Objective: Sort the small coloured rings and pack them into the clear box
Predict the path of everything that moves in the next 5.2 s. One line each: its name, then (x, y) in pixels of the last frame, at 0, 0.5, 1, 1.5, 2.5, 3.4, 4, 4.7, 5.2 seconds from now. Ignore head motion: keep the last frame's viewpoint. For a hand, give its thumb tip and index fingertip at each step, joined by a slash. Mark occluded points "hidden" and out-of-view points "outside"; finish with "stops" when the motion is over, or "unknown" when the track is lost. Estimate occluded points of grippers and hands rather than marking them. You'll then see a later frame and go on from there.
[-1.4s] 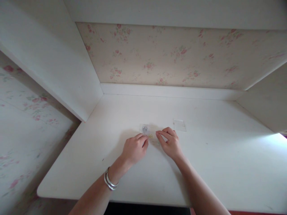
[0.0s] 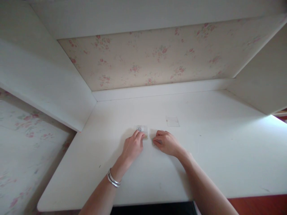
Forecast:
left hand: (143, 136)/(144, 136) (144, 142)/(145, 142) (142, 143)/(144, 145) (144, 144)/(146, 146) (154, 143)/(154, 144) (144, 128)/(145, 129) (132, 131)/(133, 131) (133, 135)/(135, 134) (133, 135)/(135, 134)
right hand: (156, 141)/(153, 144) (153, 136)/(151, 138) (144, 126)/(143, 127) (156, 130)/(155, 131) (159, 132)/(156, 133) (157, 142)/(156, 144) (158, 138)/(155, 141) (145, 128)/(144, 130) (168, 128)/(168, 125)

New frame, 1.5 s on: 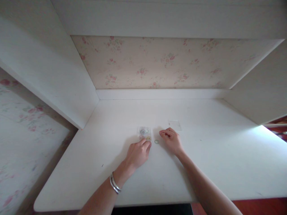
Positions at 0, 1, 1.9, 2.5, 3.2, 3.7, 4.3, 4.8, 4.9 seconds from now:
clear plastic lid: (175, 125) (175, 125) (175, 125) (175, 125) (175, 125) (175, 125) (166, 125) (148, 130) (148, 130)
left hand: (150, 145)/(150, 147) (159, 145)/(158, 146) (149, 130)/(150, 130) (138, 132)/(137, 131) (138, 135)/(139, 135) (138, 136)/(139, 135) (137, 135)/(138, 133) (143, 145)/(139, 126) (144, 145)/(139, 126)
right hand: (161, 132)/(159, 133) (164, 134)/(161, 135) (161, 144)/(160, 146) (162, 140)/(160, 143) (150, 130)/(148, 131) (171, 131)/(171, 128) (171, 124)/(169, 125) (156, 124)/(153, 128) (155, 125)/(153, 128)

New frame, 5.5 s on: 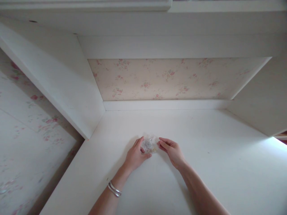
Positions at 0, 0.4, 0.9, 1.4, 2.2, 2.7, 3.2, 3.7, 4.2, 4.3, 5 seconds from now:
left hand: (149, 155)/(144, 137) (150, 155)/(144, 138) (151, 156)/(145, 138) (152, 154)/(146, 140) (150, 155)/(147, 140) (150, 156)/(148, 141) (151, 157)/(148, 142) (151, 157)/(147, 139) (150, 158)/(147, 140) (149, 158)/(146, 139) (151, 153)/(145, 135)
right hand: (161, 141)/(159, 139) (158, 144)/(158, 147) (158, 146)/(159, 152) (157, 143)/(156, 138) (157, 144)/(154, 141) (157, 145)/(154, 142) (157, 146)/(152, 143) (157, 150)/(153, 140) (157, 154)/(155, 139) (156, 157)/(155, 139) (159, 147)/(157, 136)

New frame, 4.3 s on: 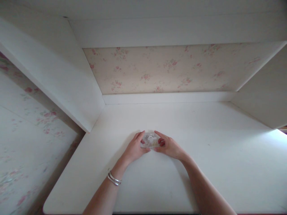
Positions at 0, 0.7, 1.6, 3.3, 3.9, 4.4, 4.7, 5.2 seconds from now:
clear plastic box: (150, 140) (150, 136) (151, 135) (206, 126) stops
clear plastic lid: (150, 139) (151, 135) (151, 133) (206, 124) stops
left hand: (149, 150)/(146, 132) (151, 145)/(145, 128) (150, 142)/(144, 129) (150, 141)/(151, 140) (150, 142)/(151, 142) stops
right hand: (156, 149)/(155, 132) (159, 139)/(157, 129) (159, 138)/(156, 130) (194, 129)/(192, 127) (149, 139)/(145, 141) stops

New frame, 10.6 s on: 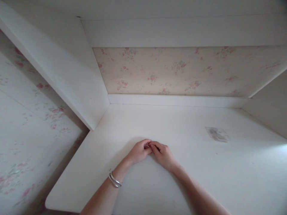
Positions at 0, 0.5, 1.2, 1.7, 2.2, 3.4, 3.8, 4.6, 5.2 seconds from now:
right hand: (152, 145)/(147, 146) (152, 145)/(147, 147) (152, 145)/(147, 147) (152, 145)/(147, 146) (152, 146)/(147, 147) (152, 145)/(147, 146) (152, 145)/(147, 146) (152, 145)/(147, 146) (193, 131)/(195, 125)

